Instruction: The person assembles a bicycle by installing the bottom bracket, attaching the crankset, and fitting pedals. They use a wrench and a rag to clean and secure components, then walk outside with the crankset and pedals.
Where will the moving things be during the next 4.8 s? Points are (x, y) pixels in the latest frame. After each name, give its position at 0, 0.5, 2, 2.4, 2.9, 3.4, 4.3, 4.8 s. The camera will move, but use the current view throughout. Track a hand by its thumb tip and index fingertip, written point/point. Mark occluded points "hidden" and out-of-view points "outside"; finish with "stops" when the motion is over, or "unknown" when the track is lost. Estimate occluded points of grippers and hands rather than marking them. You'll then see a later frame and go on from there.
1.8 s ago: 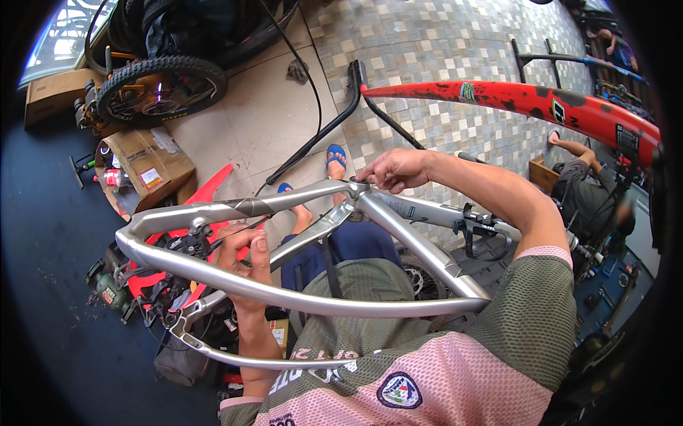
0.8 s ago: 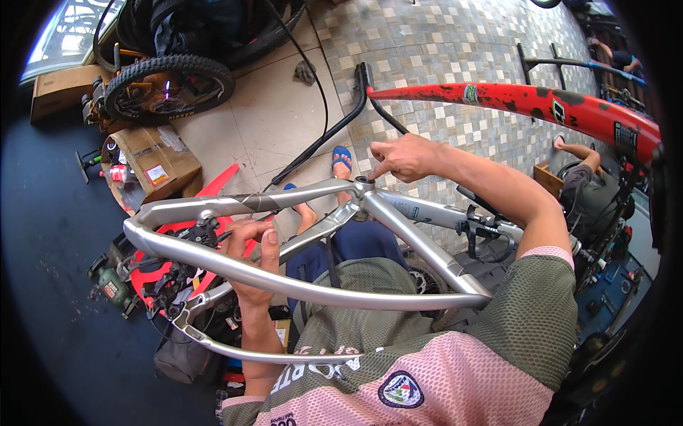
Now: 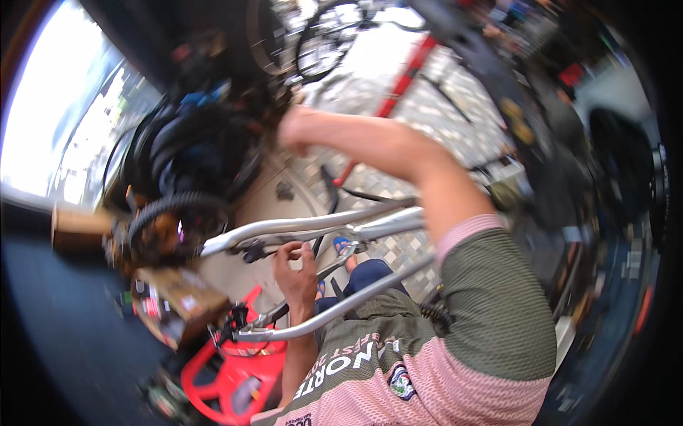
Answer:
black bottom bracket cup: hidden hidden hidden hidden (557, 320) (558, 319) (522, 348) (469, 370)
black bottom bracket cup: hidden hidden hidden hidden (552, 327) (542, 331) (517, 338) (447, 357)
left hand: (306, 246)/(299, 246) (331, 243)/(322, 235) (429, 371)/(431, 360) (465, 331)/(467, 320) (494, 280)/(496, 270) (498, 288)/(499, 279) (523, 338)/(520, 331) (460, 357)/(456, 358)
right hand: (302, 163)/(299, 161) (395, 315)/(415, 307) (504, 393)/(509, 389) (556, 348)/(558, 345) (559, 344)/(561, 340) (555, 320)/(554, 323) (520, 347)/(522, 346) (463, 370)/(471, 362)

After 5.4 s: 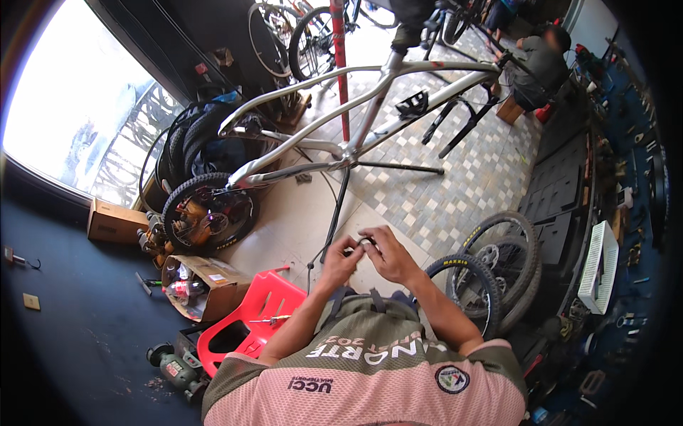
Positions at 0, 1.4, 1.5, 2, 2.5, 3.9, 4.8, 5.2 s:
black bottom bracket cup: (364, 243) (361, 179) (355, 172) stops
left hand: (364, 247)/(359, 252) (318, 165)/(310, 161) (316, 165)/(308, 161) (317, 165)/(307, 163) (318, 166)/(310, 164) (354, 181)/(350, 179) (355, 174)/(348, 176) (354, 172)/(350, 171)
right hand: (364, 250)/(366, 233) (353, 178)/(364, 173) (349, 174)/(360, 170) (347, 173)/(356, 171) (347, 173)/(357, 170) (358, 177)/(361, 174) (361, 174)/(361, 168) (360, 172)/(362, 165)

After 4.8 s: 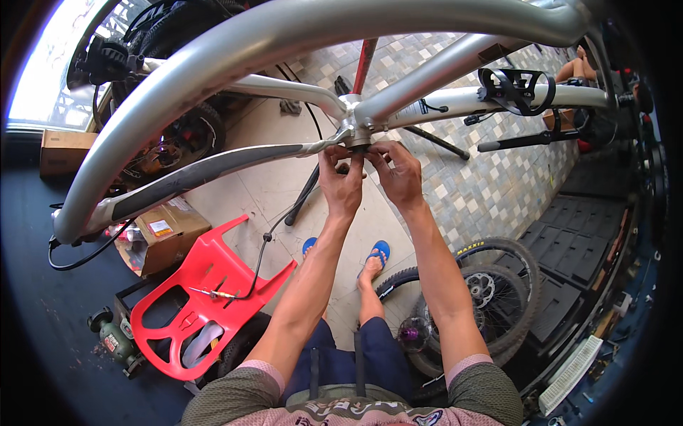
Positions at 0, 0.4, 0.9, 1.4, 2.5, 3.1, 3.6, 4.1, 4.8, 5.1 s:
black bottom bracket cup: (359, 149) (361, 143) (359, 143) (357, 143) (359, 145) (355, 121) (355, 120) (354, 119) (355, 123) (356, 124)
black bottom bracket cup: hidden hidden hidden hidden hidden hidden (257, 198) (233, 258) (230, 260) (242, 274)
left hand: (359, 151)/(345, 149) (359, 144)/(352, 137) (352, 145)/(356, 138) (358, 147)/(358, 138) (361, 155)/(362, 144) (345, 142)/(316, 91) (274, 184)/(271, 155) (249, 246)/(252, 236) (246, 251)/(249, 241) (257, 263)/(259, 252)
right hand: (369, 155)/(373, 146) (368, 151)/(377, 141) (367, 150)/(377, 135) (366, 151)/(377, 135) (371, 149)/(382, 137) (371, 126)/(381, 118) (357, 159)/(361, 132) (348, 166)/(357, 127) (336, 150)/(350, 129) (364, 130)/(357, 122)

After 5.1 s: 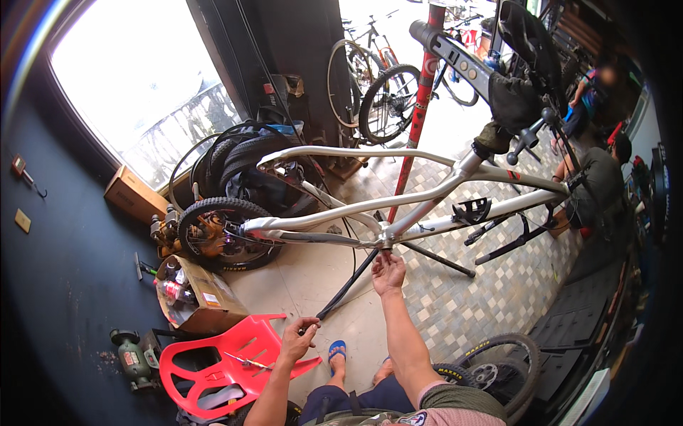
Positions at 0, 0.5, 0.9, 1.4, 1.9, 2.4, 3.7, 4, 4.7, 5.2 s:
black bottom bracket cup: (302, 331) (338, 347) (364, 326) (363, 271) (297, 108) (347, 180) (382, 230) (382, 233) stops
left hand: (315, 325)/(317, 320) (353, 340)/(353, 334) (346, 302)/(368, 302) (347, 263)/(370, 264) (342, 272)/(340, 270) (343, 262)/(342, 255) (364, 234)/(375, 237) stops
right hand: (389, 255)/(386, 250) (374, 257)/(377, 249) (368, 309)/(363, 295) (359, 268)/(347, 259) (298, 117)/(291, 109) (345, 181)/(351, 183) (386, 229)/(380, 232) (386, 228)/(380, 232) stops

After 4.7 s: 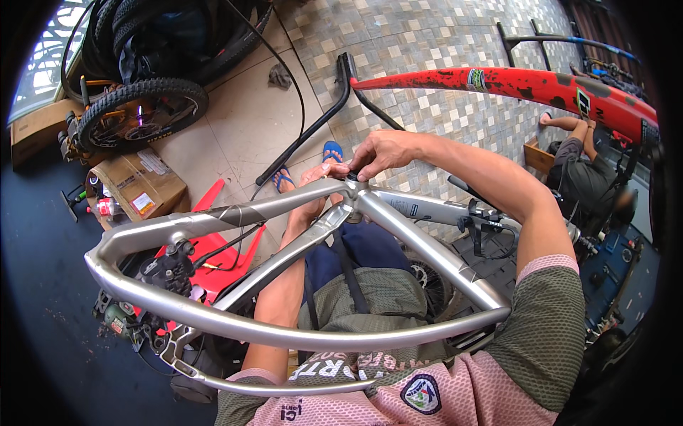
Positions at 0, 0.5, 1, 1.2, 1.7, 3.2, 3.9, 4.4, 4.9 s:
right hand: (362, 181)/(352, 173) (363, 182)/(357, 175) (367, 182)/(364, 175) (365, 182)/(364, 176) (366, 184)/(365, 177) (362, 192)/(352, 173) (361, 191)/(352, 176) (373, 192)/(365, 176) (381, 185)/(365, 180)

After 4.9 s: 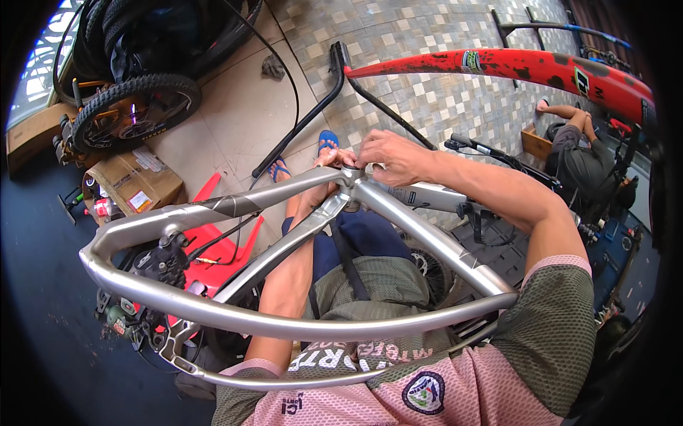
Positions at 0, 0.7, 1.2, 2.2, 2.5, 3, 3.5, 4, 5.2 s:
left hand: (332, 151)/(350, 160) (301, 163)/(316, 159) (269, 190)/(285, 184) (262, 231)/(245, 238) (337, 242)/(324, 236) (373, 336)/(371, 330) (374, 307)/(372, 301) (376, 318)/(378, 309) (376, 316)/(374, 306)
right hand: (378, 171)/(361, 167) (356, 174)/(357, 170) (362, 167)/(356, 164) (405, 396)/(409, 377) (383, 362)/(384, 357) (391, 363)/(389, 362) (391, 360)/(397, 359) (395, 368)/(400, 368) (417, 422)/(415, 418)

